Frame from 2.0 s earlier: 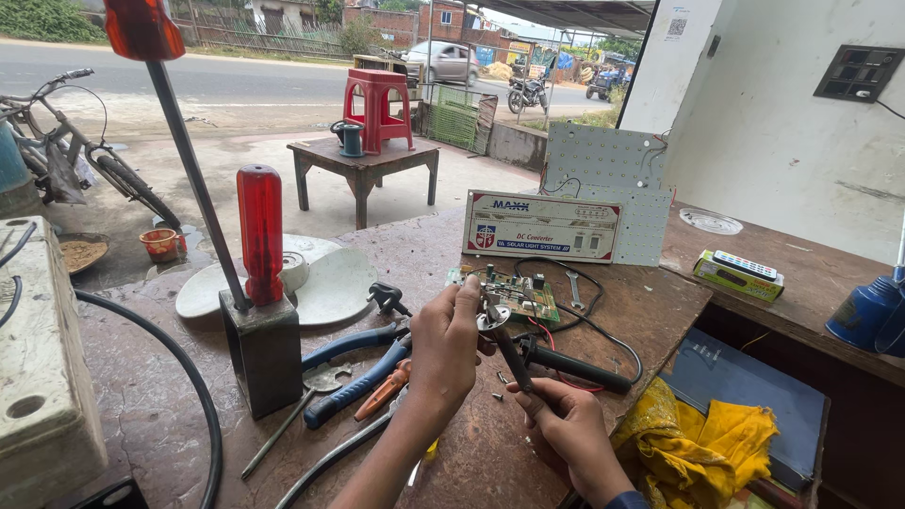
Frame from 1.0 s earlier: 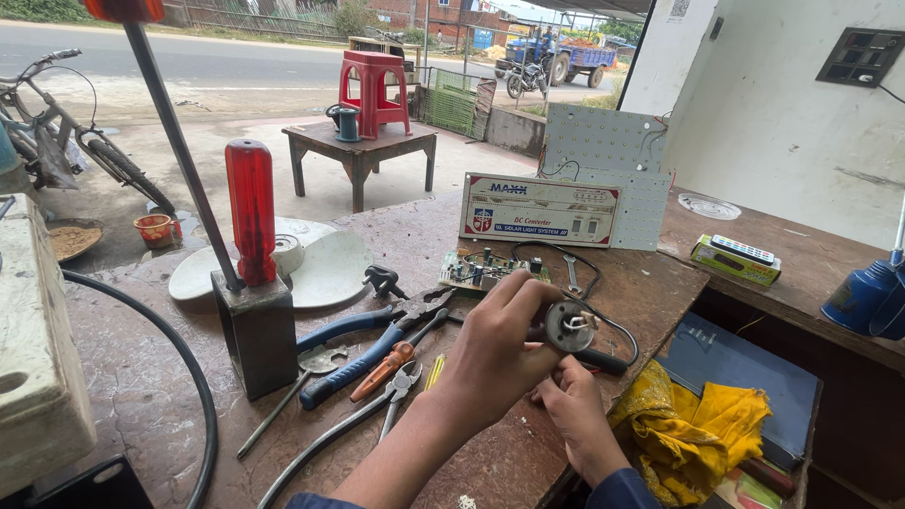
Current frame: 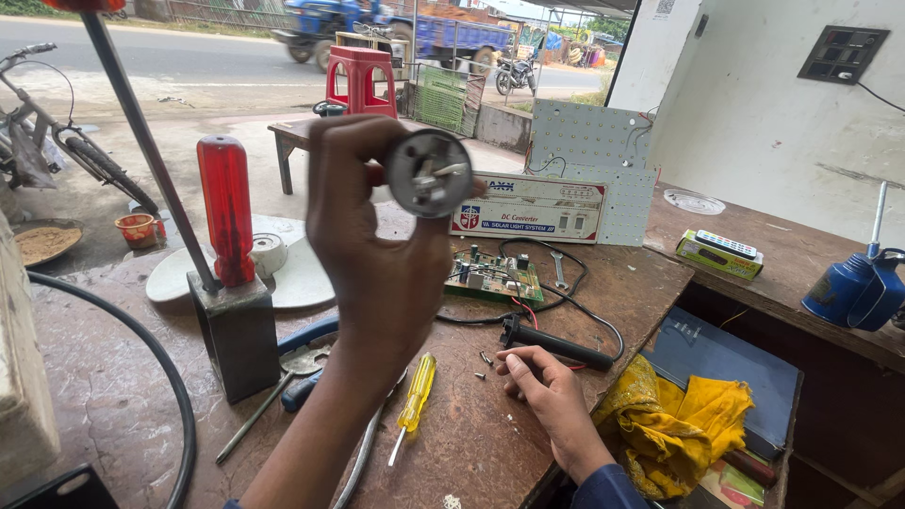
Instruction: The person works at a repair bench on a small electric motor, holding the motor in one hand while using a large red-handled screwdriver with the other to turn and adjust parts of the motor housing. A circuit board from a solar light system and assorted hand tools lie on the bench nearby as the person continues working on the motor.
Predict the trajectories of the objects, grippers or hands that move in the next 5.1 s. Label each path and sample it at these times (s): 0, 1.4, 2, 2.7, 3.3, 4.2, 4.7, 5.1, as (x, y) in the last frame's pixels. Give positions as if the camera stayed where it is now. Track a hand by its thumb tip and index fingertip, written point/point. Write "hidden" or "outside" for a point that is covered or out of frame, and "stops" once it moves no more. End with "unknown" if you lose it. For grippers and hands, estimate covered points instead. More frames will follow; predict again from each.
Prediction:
metal soldering iron barrel with round flange: (428, 174) (436, 204) (504, 301) (477, 259) (479, 327) (489, 333) (513, 345) (527, 348)
left hand: (474, 170)/(417, 153) (455, 220)/(445, 179) (513, 290)/(480, 257) (446, 290)/(469, 247) (450, 341)/(482, 313) (457, 358)/(490, 319) (474, 366)/(488, 354) (487, 378)/(502, 356)
right hand: (511, 362)/(500, 361) (505, 362)/(498, 352) (509, 364)/(497, 359) (541, 342)/(550, 332) (569, 338)/(562, 330) (553, 337)/(548, 340) (544, 345)/(539, 340) (540, 356)/(546, 342)

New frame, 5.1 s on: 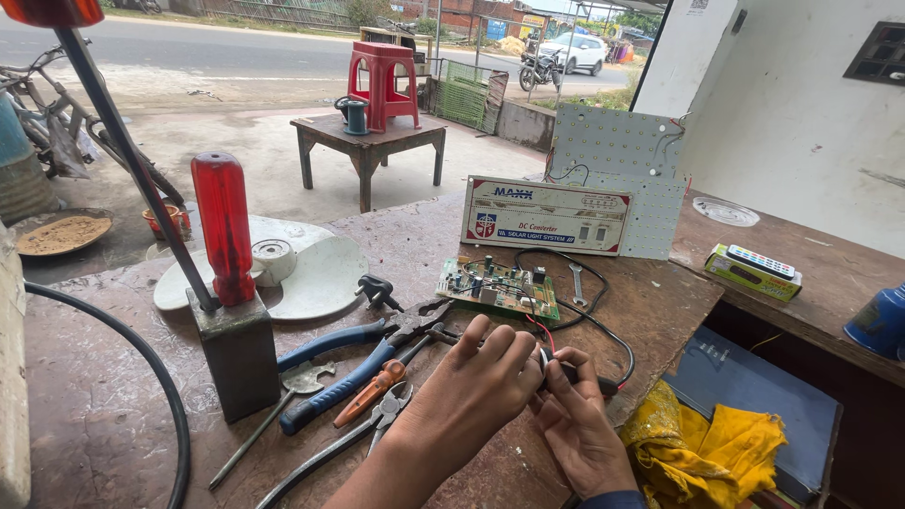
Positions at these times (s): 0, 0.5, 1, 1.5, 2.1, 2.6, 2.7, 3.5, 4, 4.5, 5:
metal soldering iron barrel with round flange: (542, 362) (526, 360) (525, 362) (547, 364) (573, 363) (573, 363) (573, 362) (576, 363) (573, 365) (571, 364) (565, 365)
black plastic handle with cord: (577, 375) (571, 374) (572, 373) (581, 369) (601, 374) (601, 377) (600, 376) (604, 376) (601, 378) (599, 379) (589, 388)
left hand: (499, 391)/(515, 369) (461, 360)/(493, 330) (497, 373)/(478, 371) (524, 372)/(506, 367) (578, 384)/(563, 358) (566, 380)/(562, 355) (571, 379)/(556, 355) (566, 382)/(561, 355) (548, 386)/(569, 354) (545, 383)/(563, 347) (527, 381)/(561, 338)
right hand: (555, 370)/(562, 354) (552, 370)/(558, 354) (568, 369)/(565, 352) (597, 357)/(572, 357) (616, 364)/(590, 362) (617, 359)/(585, 361) (619, 359)/(588, 361) (619, 361)/(594, 357) (617, 362)/(590, 355) (618, 360)/(590, 356) (613, 361)/(578, 357)

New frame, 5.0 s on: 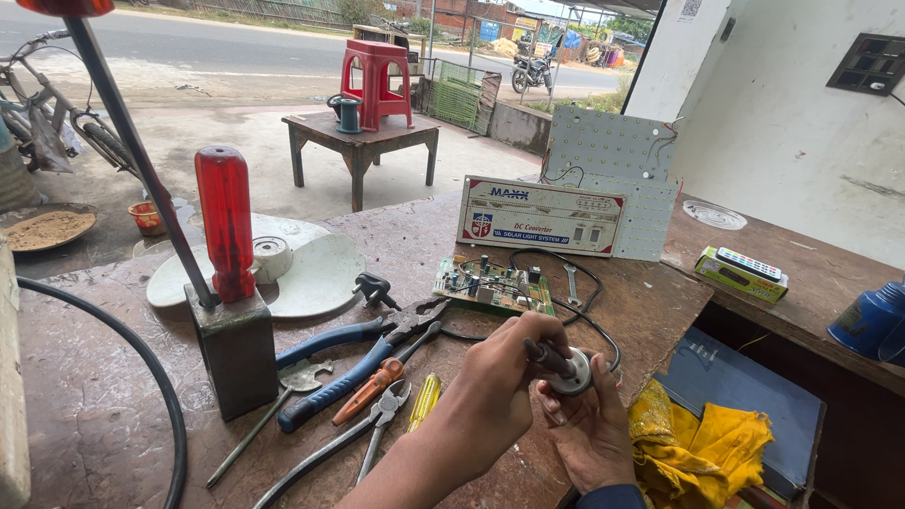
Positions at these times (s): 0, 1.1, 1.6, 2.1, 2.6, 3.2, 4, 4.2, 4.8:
metal soldering iron barrel with round flange: (559, 365) (555, 365) (558, 364) (556, 364) (552, 362) (556, 360) (576, 366) (582, 366) (591, 366)
left hand: (521, 380)/(556, 337) (528, 383)/(552, 329) (535, 387)/(558, 331) (535, 385)/(555, 336) (530, 377)/(553, 330) (537, 385)/(553, 329) (558, 378)/(568, 335) (567, 381)/(572, 340) (579, 382)/(584, 347)
right hand: (605, 361)/(570, 357) (604, 362)/(568, 358) (604, 362)/(566, 356) (602, 364)/(566, 358) (598, 360)/(558, 354) (599, 361)/(562, 350) (615, 362)/(585, 354) (619, 362)/(588, 355) (623, 366)/(595, 359)

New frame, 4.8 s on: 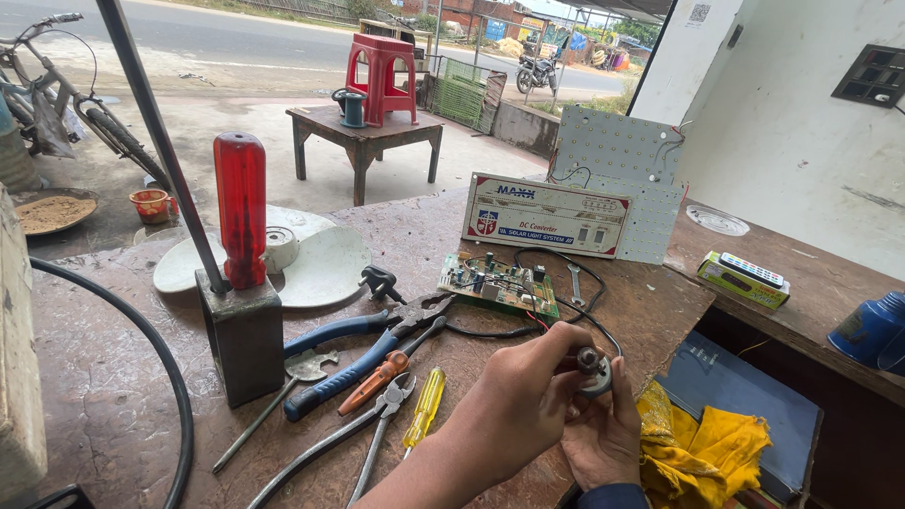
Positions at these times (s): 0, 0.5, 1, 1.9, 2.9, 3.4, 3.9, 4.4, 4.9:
metal soldering iron barrel with round flange: (591, 366) (585, 366) (588, 368) (562, 360) (559, 357) (559, 357) (558, 358) (566, 361) (567, 361)
left hand: (580, 381)/(586, 347) (574, 381)/(580, 352) (574, 380)/(580, 347) (551, 380)/(566, 346) (554, 373)/(562, 343) (547, 381)/(562, 348) (545, 375)/(564, 347) (555, 379)/(571, 346) (555, 383)/(569, 351)
right hand: (623, 368)/(594, 360) (618, 366)/(587, 357) (618, 363)/(591, 358) (600, 363)/(560, 360) (595, 364)/(569, 361) (597, 363)/(566, 358) (597, 360)/(562, 354) (606, 365)/(580, 357) (610, 365)/(576, 354)

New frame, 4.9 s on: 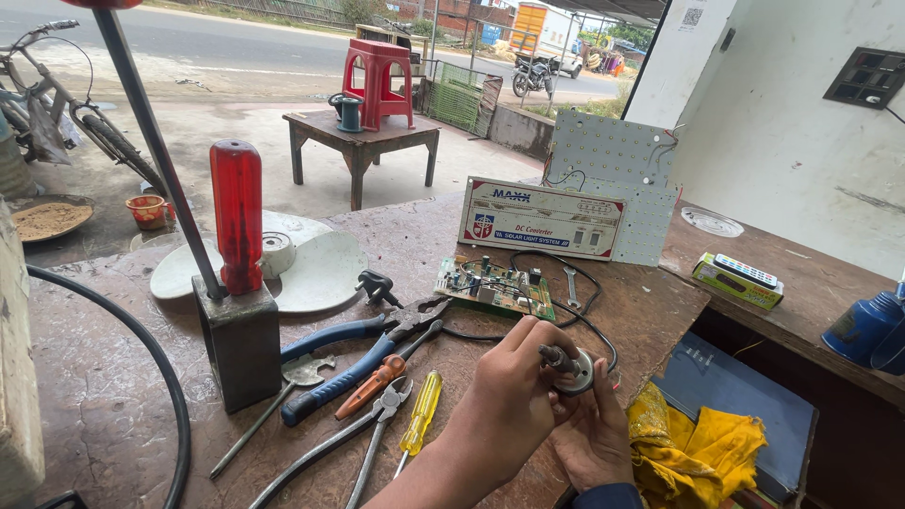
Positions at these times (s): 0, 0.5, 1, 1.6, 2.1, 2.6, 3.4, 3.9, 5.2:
left hand: (553, 385)/(566, 353) (540, 384)/(561, 356) (568, 384)/(566, 362) (571, 375)/(560, 348) (573, 375)/(559, 352) (568, 380)/(561, 356) (549, 382)/(564, 332) (540, 379)/(556, 346) (542, 379)/(554, 343)

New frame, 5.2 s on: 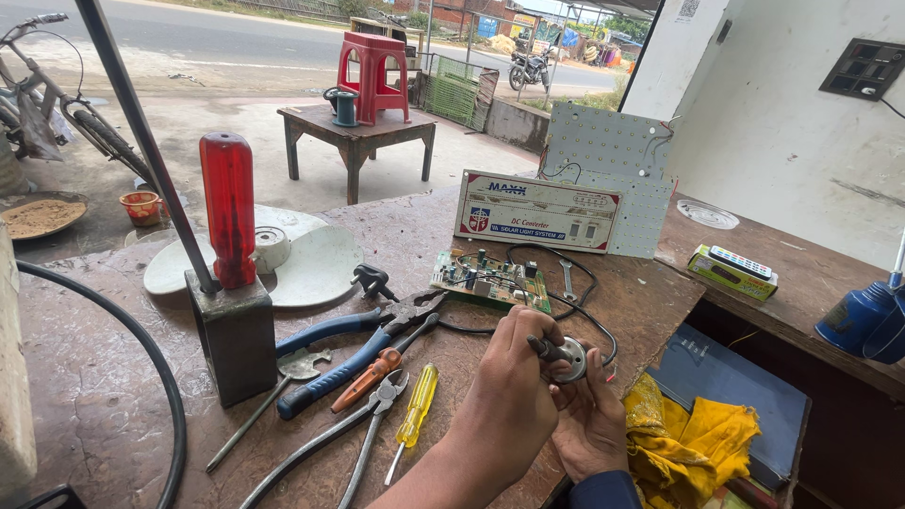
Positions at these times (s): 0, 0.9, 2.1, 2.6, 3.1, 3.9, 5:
metal soldering iron barrel with round flange: (556, 353) (556, 350) (556, 365) (555, 360) (541, 359) (536, 354) (544, 356)
left hand: (539, 372)/(551, 336) (534, 365)/(551, 335) (539, 384)/(552, 340) (544, 380)/(548, 338) (552, 370)/(536, 336) (540, 365)/(523, 332) (540, 372)/(537, 336)
right hand: (598, 355)/(573, 349) (598, 353)/(569, 350) (591, 355)/(568, 352) (591, 355)/(571, 351) (582, 350)/(564, 345) (580, 350)/(560, 346) (588, 350)/(562, 341)

